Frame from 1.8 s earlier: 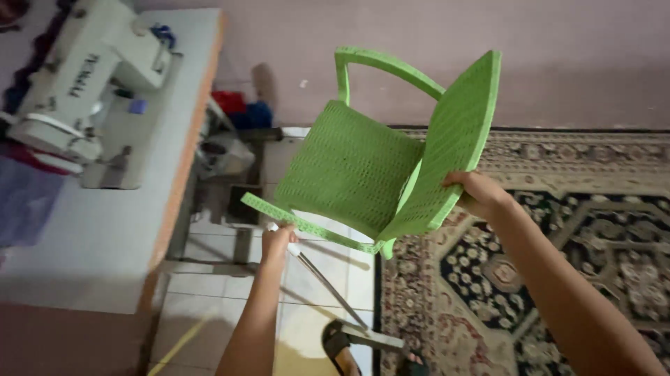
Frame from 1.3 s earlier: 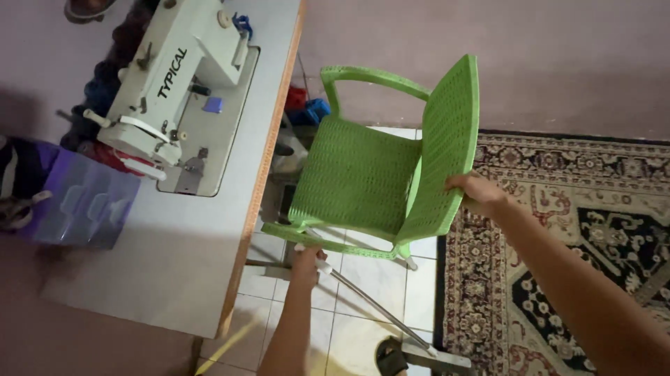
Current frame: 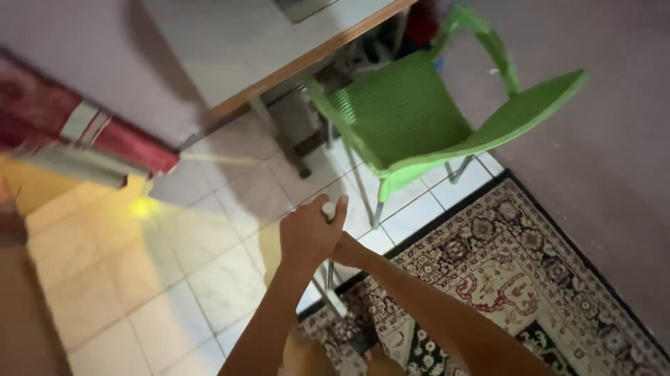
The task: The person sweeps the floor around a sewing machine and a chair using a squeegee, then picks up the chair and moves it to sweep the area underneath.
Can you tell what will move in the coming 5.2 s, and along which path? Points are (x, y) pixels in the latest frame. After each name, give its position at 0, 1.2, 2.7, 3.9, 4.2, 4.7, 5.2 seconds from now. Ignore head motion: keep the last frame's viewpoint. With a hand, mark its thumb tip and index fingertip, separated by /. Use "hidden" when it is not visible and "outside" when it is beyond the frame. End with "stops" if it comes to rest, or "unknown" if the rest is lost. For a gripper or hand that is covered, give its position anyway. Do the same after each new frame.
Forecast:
long-handled floor squeegee: (330, 266) outside outside (226, 307) (242, 251) outside (174, 285)
left hand: (345, 200)/(330, 203) outside outside (250, 368)/(251, 352) (257, 292)/(252, 288) outside (180, 341)/(181, 330)
right hand: (312, 251)/(307, 236) outside outside (240, 330)/(237, 328) (256, 275)/(255, 275) outside (193, 306)/(193, 306)

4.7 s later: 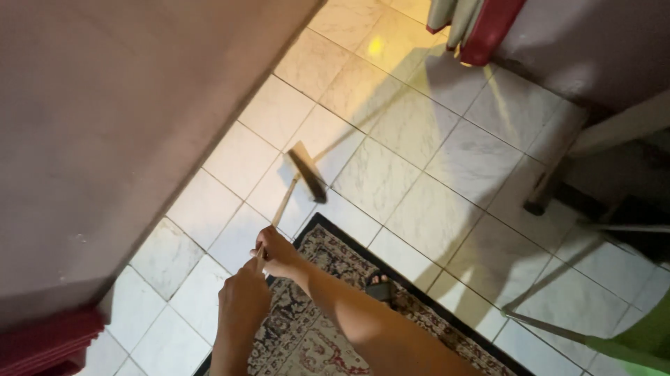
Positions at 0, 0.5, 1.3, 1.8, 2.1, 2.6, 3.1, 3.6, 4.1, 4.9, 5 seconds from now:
long-handled floor squeegee: (278, 214) (404, 155) (276, 181) (376, 84) (284, 141) (244, 118) (267, 65) (181, 128) (258, 64) (182, 146) (173, 166)
left hand: (259, 274)/(259, 264) (373, 199)/(378, 190) (286, 221)/(284, 217) (369, 125)/(365, 118) (273, 184)/(276, 178) (232, 158)/(238, 148) (262, 97)/(262, 83) (180, 141)/(184, 144) (241, 90)/(251, 85) (156, 181)/(162, 175) (149, 201)/(153, 193)
right hand: (252, 250)/(262, 248) (379, 176)/(378, 175) (274, 221)/(269, 214) (366, 124)/(365, 121) (276, 188)/(277, 181) (252, 161)/(246, 155) (274, 105)/(271, 103) (199, 176)/(200, 171) (272, 112)/(269, 107) (199, 189)/(196, 187) (192, 210)/(189, 206)

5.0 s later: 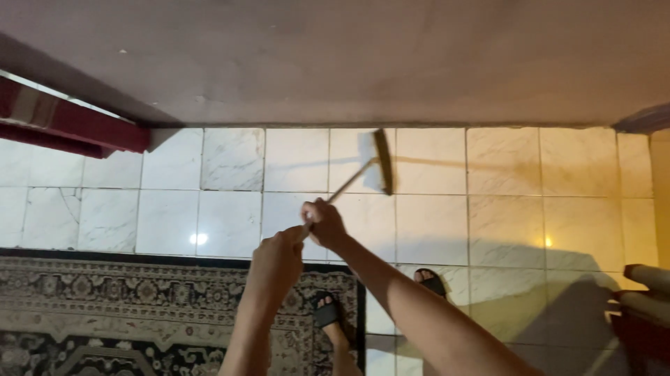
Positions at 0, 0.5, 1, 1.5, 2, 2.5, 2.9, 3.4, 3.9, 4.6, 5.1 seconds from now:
long-handled floor squeegee: (335, 195) (247, 205) (207, 203) (334, 232) (206, 246) (327, 269) (260, 298) (325, 343) (227, 356) (132, 338) (148, 316)
left hand: (296, 242)/(303, 228) (199, 267)/(215, 255) (190, 252)/(192, 246) (278, 285)/(294, 273) (164, 305)/(170, 291) (267, 328)/(282, 313) (211, 364)/(220, 344) outside outside outside outside/(99, 368)
right hand: (304, 224)/(305, 220) (230, 222)/(236, 227) (193, 227)/(203, 226) (311, 249)/(314, 252) (179, 267)/(192, 267) (301, 277)/(302, 281) (234, 304)/(233, 312) (284, 344)/(287, 354) (210, 368)/outside (116, 365)/(129, 362) (128, 329)/(140, 332)

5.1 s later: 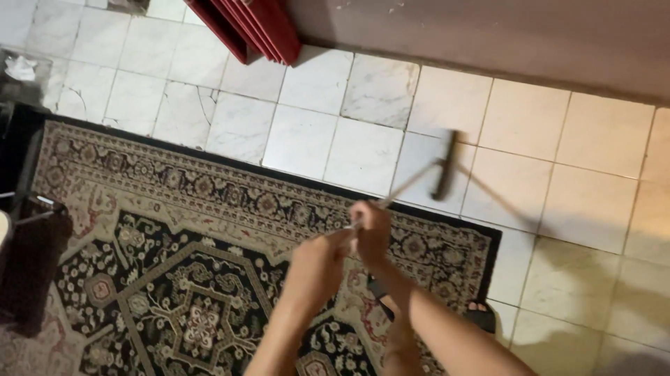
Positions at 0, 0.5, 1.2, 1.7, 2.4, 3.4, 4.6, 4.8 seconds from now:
long-handled floor squeegee: (389, 198) (269, 144) (337, 101) (307, 51) (224, 49) (153, 101) (150, 150) (179, 178)
left hand: (337, 245)/(349, 235) (262, 193)/(258, 182) (295, 127)/(306, 124) (270, 82)/(280, 75) (197, 76)/(199, 69) (109, 135)/(118, 128) (113, 220)/(110, 196) (132, 247)/(138, 224)
right hand: (348, 211)/(353, 218) (258, 170)/(262, 168) (307, 124)/(315, 129) (276, 92)/(288, 99) (213, 89)/(217, 87) (146, 135)/(149, 137) (152, 190)/(149, 190) (176, 210)/(177, 214)

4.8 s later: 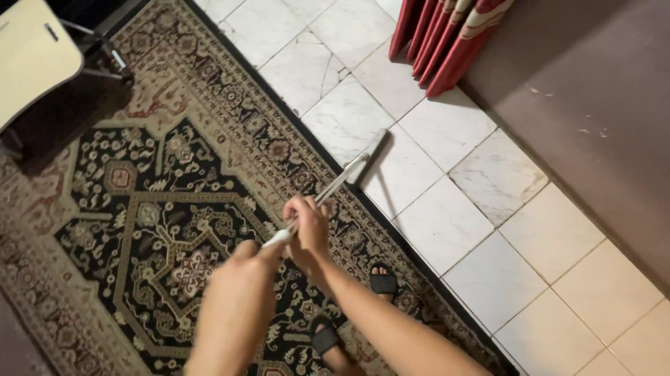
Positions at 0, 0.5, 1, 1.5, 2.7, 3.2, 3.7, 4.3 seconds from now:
long-handled floor squeegee: (322, 197) (311, 190) (336, 236) outside outside outside outside outside
left hand: (262, 268)/(276, 240) (248, 276)/(262, 236) (243, 276)/(258, 248) outside outside outside outside outside
right hand: (285, 211)/(285, 216) (283, 209)/(279, 211) (283, 225)/(304, 235) (333, 331)/(343, 345) outside outside outside outside

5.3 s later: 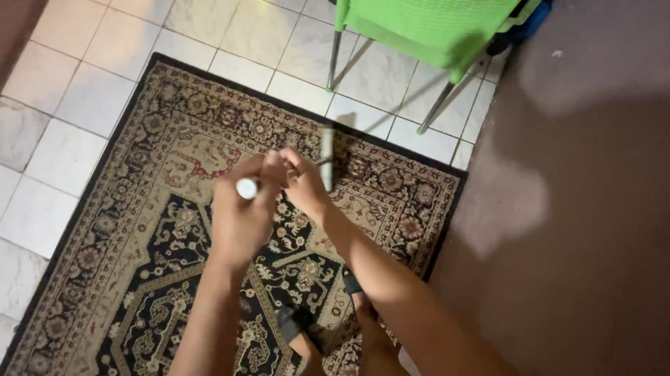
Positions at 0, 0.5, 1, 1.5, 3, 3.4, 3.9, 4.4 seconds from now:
long-handled floor squeegee: (298, 170) (316, 191) (311, 187) (240, 184) (45, 186) (140, 137) (18, 63) (76, 19)
left hand: (274, 166)/(290, 180) (284, 198)/(296, 199) (258, 182)/(278, 195) (227, 197)/(240, 211) (31, 171)/(50, 184) (40, 140)/(69, 155) outside outside
right hand: (282, 172)/(285, 171) (298, 189)/(299, 193) (295, 187)/(296, 194) (227, 197)/(228, 200) (63, 201)/(71, 206) (154, 153)/(159, 159) (56, 96)/(70, 104) (111, 51)/(104, 52)

